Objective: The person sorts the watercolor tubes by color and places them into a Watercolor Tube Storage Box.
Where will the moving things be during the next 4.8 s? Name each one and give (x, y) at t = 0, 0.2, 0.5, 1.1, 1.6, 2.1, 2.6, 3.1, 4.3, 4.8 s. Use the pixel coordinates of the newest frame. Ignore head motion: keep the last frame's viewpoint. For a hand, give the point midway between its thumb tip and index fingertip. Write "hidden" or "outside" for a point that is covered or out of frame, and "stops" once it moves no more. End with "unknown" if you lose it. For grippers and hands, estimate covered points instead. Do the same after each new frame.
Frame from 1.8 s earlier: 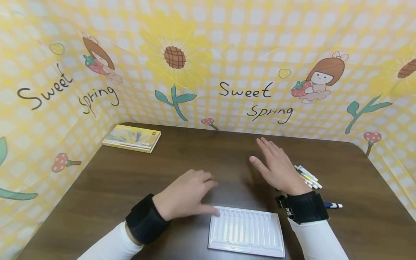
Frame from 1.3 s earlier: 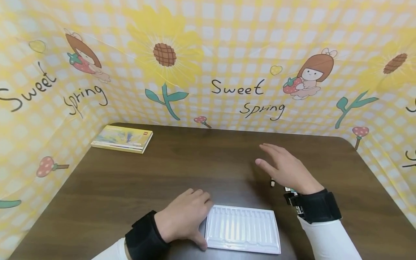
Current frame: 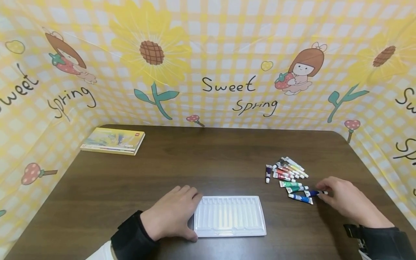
white plastic tube storage tray: (229, 216) (226, 210) (220, 203) (212, 189) (215, 190) (216, 189) stops
navy blue paint tube: (315, 193) (315, 193) (314, 193) (318, 190) (319, 190) (320, 188) (322, 186) (320, 191) stops
left hand: (193, 217) (190, 213) (186, 205) (180, 191) (182, 189) (185, 189) (184, 187) stops

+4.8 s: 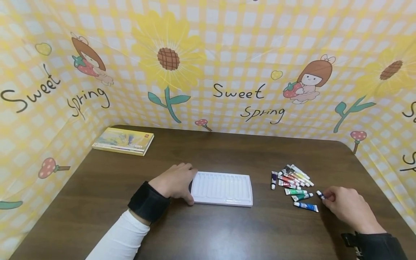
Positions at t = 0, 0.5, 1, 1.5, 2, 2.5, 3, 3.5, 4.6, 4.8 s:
navy blue paint tube: (323, 197) (310, 187) (273, 180) (252, 181) (247, 182) (247, 185) stops
right hand: (317, 197) (301, 188) (266, 182) (243, 181) (238, 182) (240, 181) (239, 185) (239, 186) (246, 180) (263, 172)

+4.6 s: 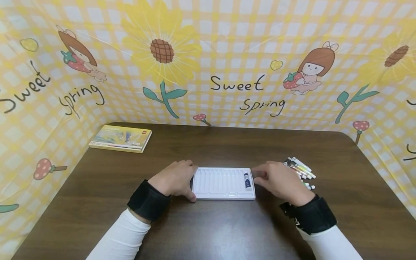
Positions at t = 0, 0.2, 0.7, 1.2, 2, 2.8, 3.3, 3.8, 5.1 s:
dark purple paint tube: hidden (275, 174) (275, 174) (273, 174) (266, 173) (266, 175) (266, 174) (267, 174) (257, 174)
right hand: (247, 175) (264, 167) (268, 175) (265, 174) (259, 173) (259, 175) (261, 175) (262, 173) (250, 176)

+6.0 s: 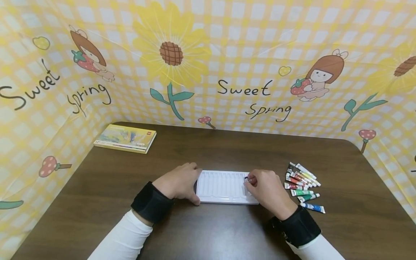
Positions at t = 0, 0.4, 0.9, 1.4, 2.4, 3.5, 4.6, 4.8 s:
right hand: (240, 182) (238, 183) (239, 184) (239, 185) (238, 185) (296, 195) (297, 205) (297, 205)

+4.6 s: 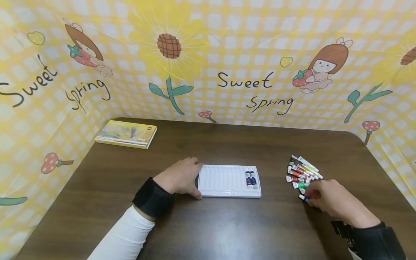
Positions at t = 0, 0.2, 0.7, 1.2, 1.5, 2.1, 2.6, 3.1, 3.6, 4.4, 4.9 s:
bright blue paint tube: (307, 200) (307, 200) (305, 197) (291, 193) (282, 188) (266, 182) (253, 176) (247, 174) (244, 173) (243, 179) (243, 179)
right hand: (298, 199) (298, 198) (295, 197) (281, 195) (272, 189) (258, 182) (246, 179) (239, 176) (235, 176) stops

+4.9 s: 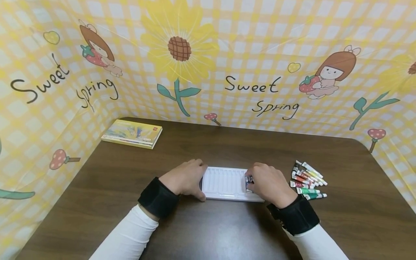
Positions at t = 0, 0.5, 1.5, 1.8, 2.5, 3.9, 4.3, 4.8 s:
right hand: (240, 182) (241, 181) (251, 171) (272, 165) (311, 169) (308, 166) (310, 165) (315, 168)

